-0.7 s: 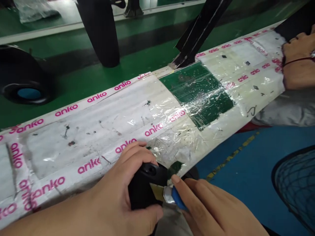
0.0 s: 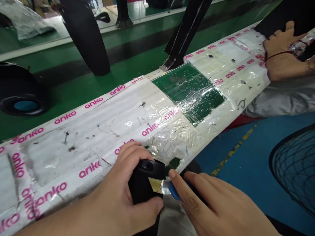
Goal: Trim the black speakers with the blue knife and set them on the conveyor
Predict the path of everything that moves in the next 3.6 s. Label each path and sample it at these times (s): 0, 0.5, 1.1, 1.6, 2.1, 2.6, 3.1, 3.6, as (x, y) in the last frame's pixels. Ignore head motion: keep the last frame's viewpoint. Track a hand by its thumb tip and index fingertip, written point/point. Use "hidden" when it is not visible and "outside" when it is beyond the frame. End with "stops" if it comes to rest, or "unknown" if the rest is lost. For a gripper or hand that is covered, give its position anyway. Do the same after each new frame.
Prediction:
black speaker with strap: (145, 191) (145, 191) (144, 190) (144, 189) (147, 189) (152, 200) (138, 193) (145, 194)
blue utility knife: (172, 189) (173, 187) (172, 188) (171, 187) (175, 182) (182, 185) (182, 184) (182, 182)
left hand: (154, 192)/(154, 170) (152, 193)/(154, 168) (152, 193)/(153, 169) (149, 191)/(154, 167) (155, 194)/(161, 165) (158, 195)/(164, 172) (144, 178)/(141, 161) (158, 204)/(141, 143)
right hand: (196, 195)/(170, 174) (195, 193)/(171, 173) (182, 198)/(167, 173) (192, 193)/(169, 172) (197, 194)/(175, 183) (213, 208)/(193, 208) unknown

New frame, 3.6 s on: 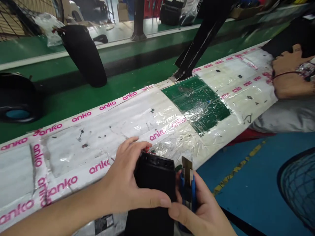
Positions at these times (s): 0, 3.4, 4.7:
black speaker with strap: (153, 193) (147, 190) (149, 203)
blue utility knife: (188, 187) hidden (171, 178)
left hand: (165, 204)/(150, 146) (156, 200)/(162, 171) (159, 197)/(165, 167)

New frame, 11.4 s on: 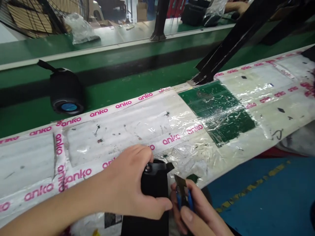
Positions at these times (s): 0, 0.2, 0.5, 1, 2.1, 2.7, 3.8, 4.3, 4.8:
black speaker with strap: (150, 197) (151, 197) (152, 195) (154, 192) (162, 211) (151, 207) (153, 205) (154, 201) (153, 200)
blue utility knife: hidden hidden (182, 187) (181, 186) (191, 190) hidden (190, 201) (181, 197) (181, 194)
left hand: (165, 202)/(147, 174) (164, 219)/(154, 170) (169, 225)/(154, 169) (170, 224)/(153, 170) (181, 220)/(158, 186) (157, 192)/(145, 175) (160, 226)/(152, 174) (165, 231)/(150, 180) (165, 234)/(149, 179)

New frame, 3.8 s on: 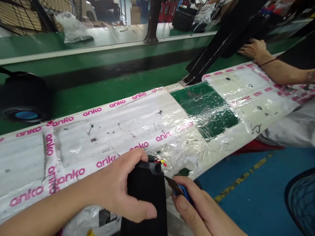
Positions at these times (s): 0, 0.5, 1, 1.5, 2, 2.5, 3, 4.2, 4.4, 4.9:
black speaker with strap: (146, 198) (147, 194) (146, 193) (146, 193) (146, 191) (149, 211) (158, 206) (170, 203) (150, 206) (152, 199)
blue utility knife: (181, 191) (172, 188) (172, 186) (172, 186) (172, 184) (169, 170) (190, 199) (203, 192) (184, 201) (184, 188)
left hand: (152, 217)/(145, 169) (157, 221)/(143, 175) (157, 223)/(142, 174) (155, 221)/(142, 174) (154, 218)/(142, 176) (157, 210)/(143, 176) (167, 208)/(153, 166) (175, 214)/(162, 162) (167, 219)/(156, 151) (163, 211)/(163, 156)
right hand: (175, 193)/(164, 181) (180, 193)/(166, 176) (179, 190)/(166, 173) (179, 195)/(165, 175) (194, 194)/(174, 182) (173, 171)/(175, 176) (167, 220)/(172, 185) (192, 202)/(186, 178) (179, 213)/(172, 187) (189, 189)/(178, 176)

